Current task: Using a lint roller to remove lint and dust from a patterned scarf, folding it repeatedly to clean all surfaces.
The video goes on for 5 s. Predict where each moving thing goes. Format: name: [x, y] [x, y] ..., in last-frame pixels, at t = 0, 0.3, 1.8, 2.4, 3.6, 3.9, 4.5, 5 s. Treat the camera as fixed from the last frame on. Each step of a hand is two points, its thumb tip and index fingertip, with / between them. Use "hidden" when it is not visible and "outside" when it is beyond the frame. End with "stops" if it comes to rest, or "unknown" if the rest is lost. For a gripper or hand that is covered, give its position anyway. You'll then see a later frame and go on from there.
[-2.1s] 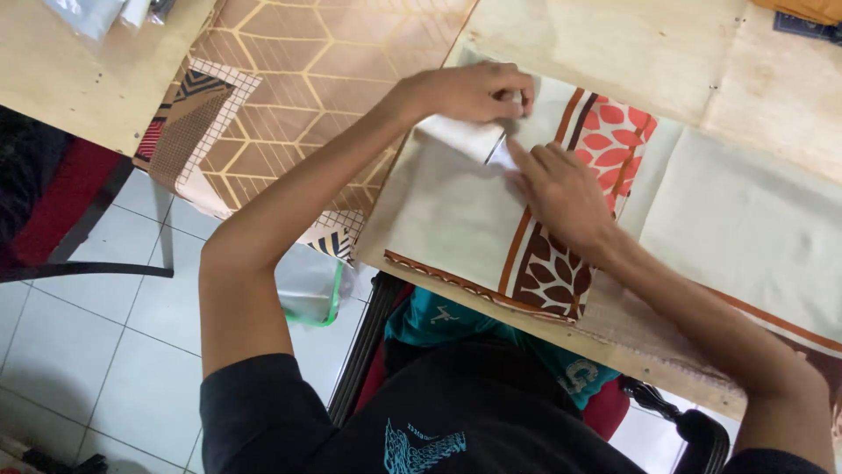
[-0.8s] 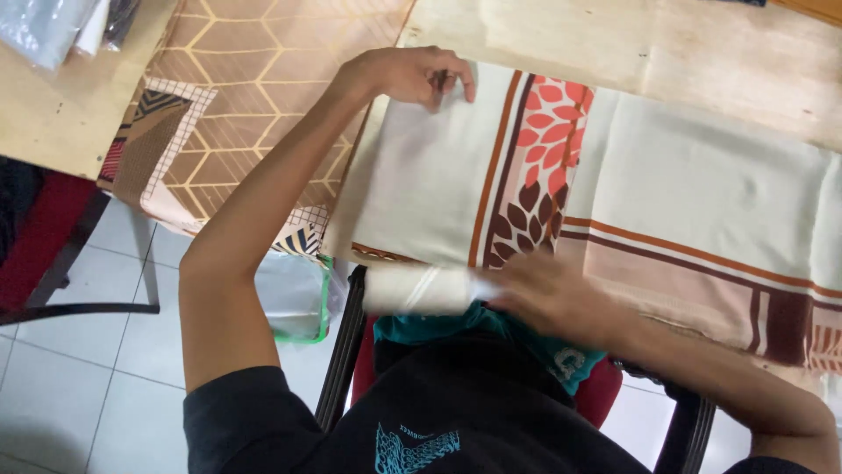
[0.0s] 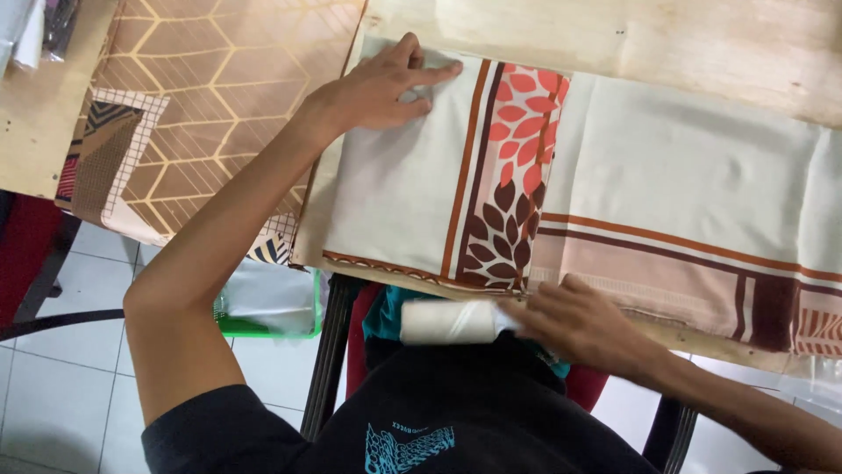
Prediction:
white lint roller: [489, 321] [518, 221] [468, 185] outside [475, 7] stops
cream scarf with leaf-patterned border: [605, 198] [600, 197] [598, 197] [613, 188] [677, 201] [732, 218] [772, 215] [734, 208]
left hand: [427, 102]/[457, 68] [426, 103]/[456, 67] [413, 73]/[434, 15] [350, 241]/[322, 194] [473, 267]/[470, 263] [563, 285]/[581, 295] [782, 315]/outside [738, 283]/[793, 294]
right hand: [520, 333]/[503, 305] [536, 249]/[532, 216] [509, 208]/[499, 181] [520, 3]/outside unknown

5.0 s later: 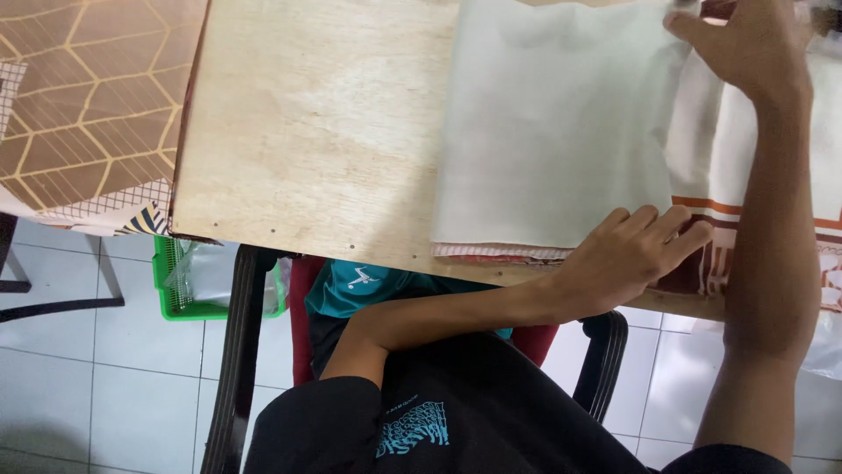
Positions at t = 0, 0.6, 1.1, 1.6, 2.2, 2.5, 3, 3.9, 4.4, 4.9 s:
cream scarf with leaf-patterned border: [651, 145] [677, 164] [679, 166] [691, 164] [683, 175] [667, 178] [667, 179] [671, 175] [678, 165] [687, 157]
left hand: [649, 224]/[696, 229] [643, 245]/[672, 261] [583, 128]/[587, 77] [546, 27]/[532, 14] [530, 8]/[527, 11] [619, 45]/[672, 39] [681, 40]/[676, 57] [656, 149]/[716, 92] [559, 128]/[592, 56] [504, 107]/[521, 23]
right hand: [680, 18]/[715, 18] [681, 26]/[688, 6] [673, 109]/[702, 102] [665, 182]/[676, 192] [672, 204]/[684, 201] [643, 234]/[687, 208] [652, 254]/[680, 235] [557, 241]/[620, 192] [553, 190]/[598, 130] [589, 185]/[651, 129]

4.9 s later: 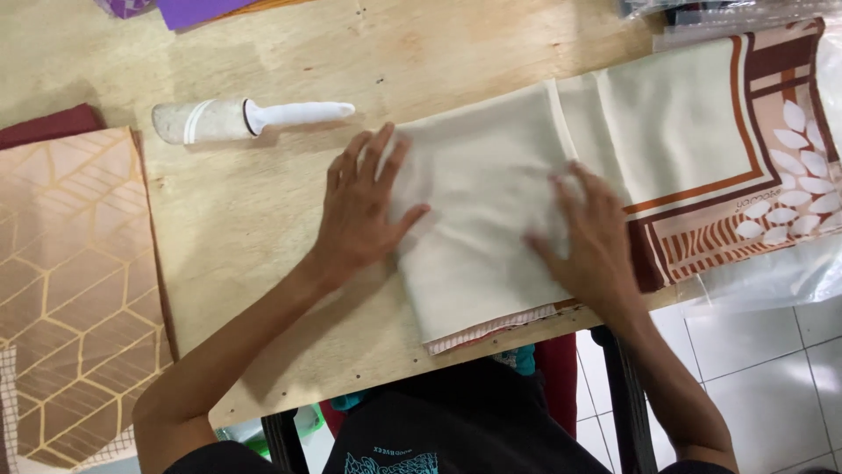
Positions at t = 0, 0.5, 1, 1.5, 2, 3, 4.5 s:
white lint roller: [251, 117] [251, 117] [251, 117] [251, 117] [251, 117] [251, 117] [298, 122]
cream scarf with leaf-patterned border: [592, 184] [593, 184] [561, 215] [467, 243] [476, 223] [475, 236] [495, 221]
left hand: [427, 203]/[408, 137] [517, 118]/[576, 115] [283, 147]/[313, 142] [124, 188]/[147, 171] [150, 207]/[167, 205] [333, 208]/[337, 159] [189, 280]/[179, 281]
right hand: [526, 234]/[553, 172] [576, 231]/[595, 217] [419, 341]/[395, 296] [259, 403]/[227, 362] [342, 200]/[337, 168] [359, 372]/[352, 300] [354, 134]/[355, 158]

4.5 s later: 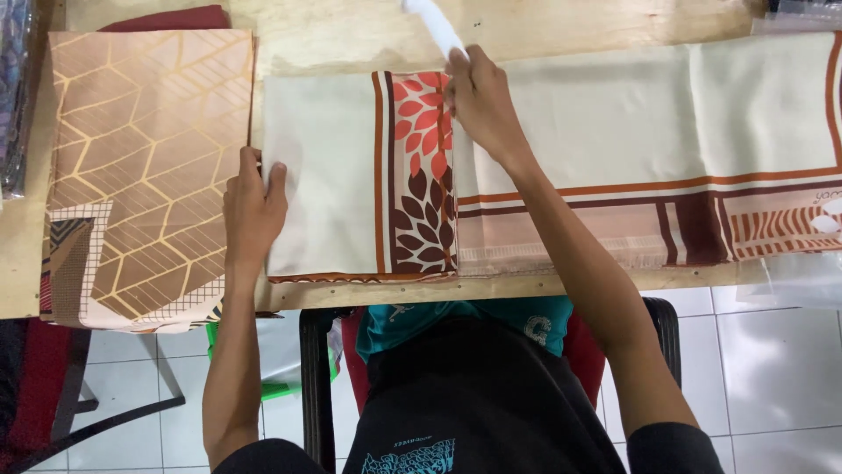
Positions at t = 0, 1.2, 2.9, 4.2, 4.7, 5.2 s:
cream scarf with leaf-patterned border: [566, 165] [649, 176] [646, 145] [619, 140] [631, 147] [629, 149]
left hand: [276, 165]/[267, 167] [572, 65]/[559, 71] [476, 20]/[475, 5] [457, 86]/[464, 74] stops
right hand: [456, 51]/[448, 80] [485, 102]/[464, 89] [571, 106]/[537, 82] [620, 232]/[699, 142] [644, 228]/[709, 164] [630, 127]/[658, 118]

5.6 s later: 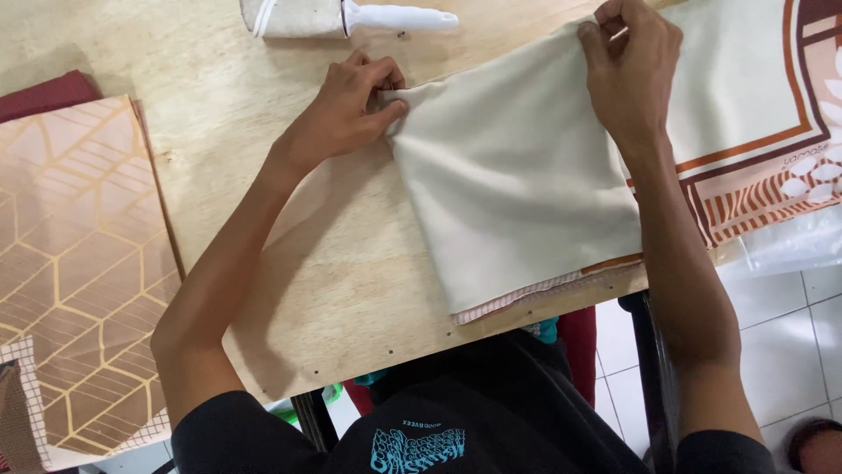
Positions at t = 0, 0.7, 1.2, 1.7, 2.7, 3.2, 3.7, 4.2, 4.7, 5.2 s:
cream scarf with leaf-patterned border: [605, 151] [616, 156] [608, 161] [601, 173] [599, 205] [616, 176] [634, 166] [633, 162] [635, 156] [639, 153]
left hand: [403, 105]/[396, 100] [400, 104]/[394, 98] [419, 95]/[403, 99] [427, 110]/[407, 83] [490, 326]/[483, 290] [494, 272]/[484, 224] [486, 141]/[468, 88] [565, 62]/[582, 69] [583, 23]/[583, 39] [605, 23]/[576, 32]
right hand: [587, 26]/[593, 36] [650, 220]/[655, 219] [585, 104]/[608, 88] [568, 78]/[596, 46] [504, 326]/[492, 285] [572, 210]/[581, 181] [603, 78]/[606, 89] [620, 214]/[638, 204] [640, 230]/[651, 218] [628, 227]/[654, 210]

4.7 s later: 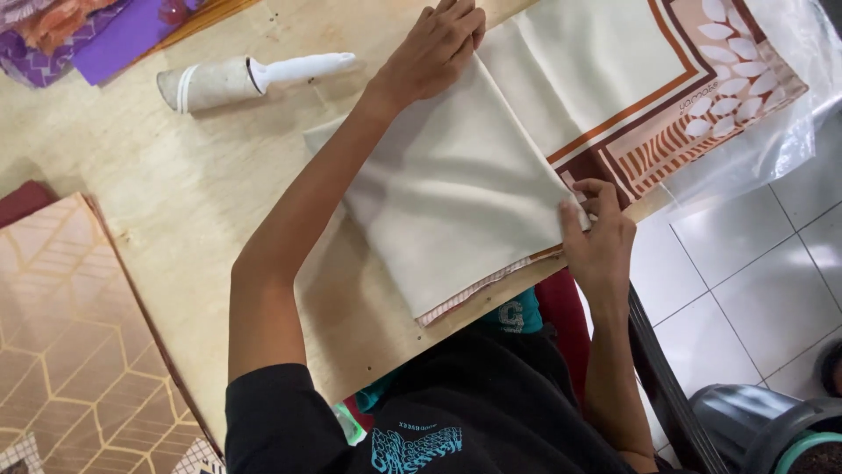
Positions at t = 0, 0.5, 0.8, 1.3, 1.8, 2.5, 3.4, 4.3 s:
cream scarf with leaf-patterned border: [539, 138] [540, 135] [542, 137] [538, 136] [541, 136] [544, 144] [539, 122] [538, 118]
left hand: [461, 35]/[466, 49] [476, 32]/[454, 45] [472, 18]/[448, 40] [479, 39]/[455, 42] [472, 34]/[455, 39] [470, 64]/[438, 53] [399, 154]/[421, 132] [355, 148]/[327, 127]
right hand: [562, 203]/[571, 189] [552, 203]/[570, 182] [568, 195]/[568, 202] [543, 208]/[569, 185] [558, 201]/[552, 206] [550, 215]/[579, 198] [438, 96]/[425, 65] [462, 66]/[487, 52]

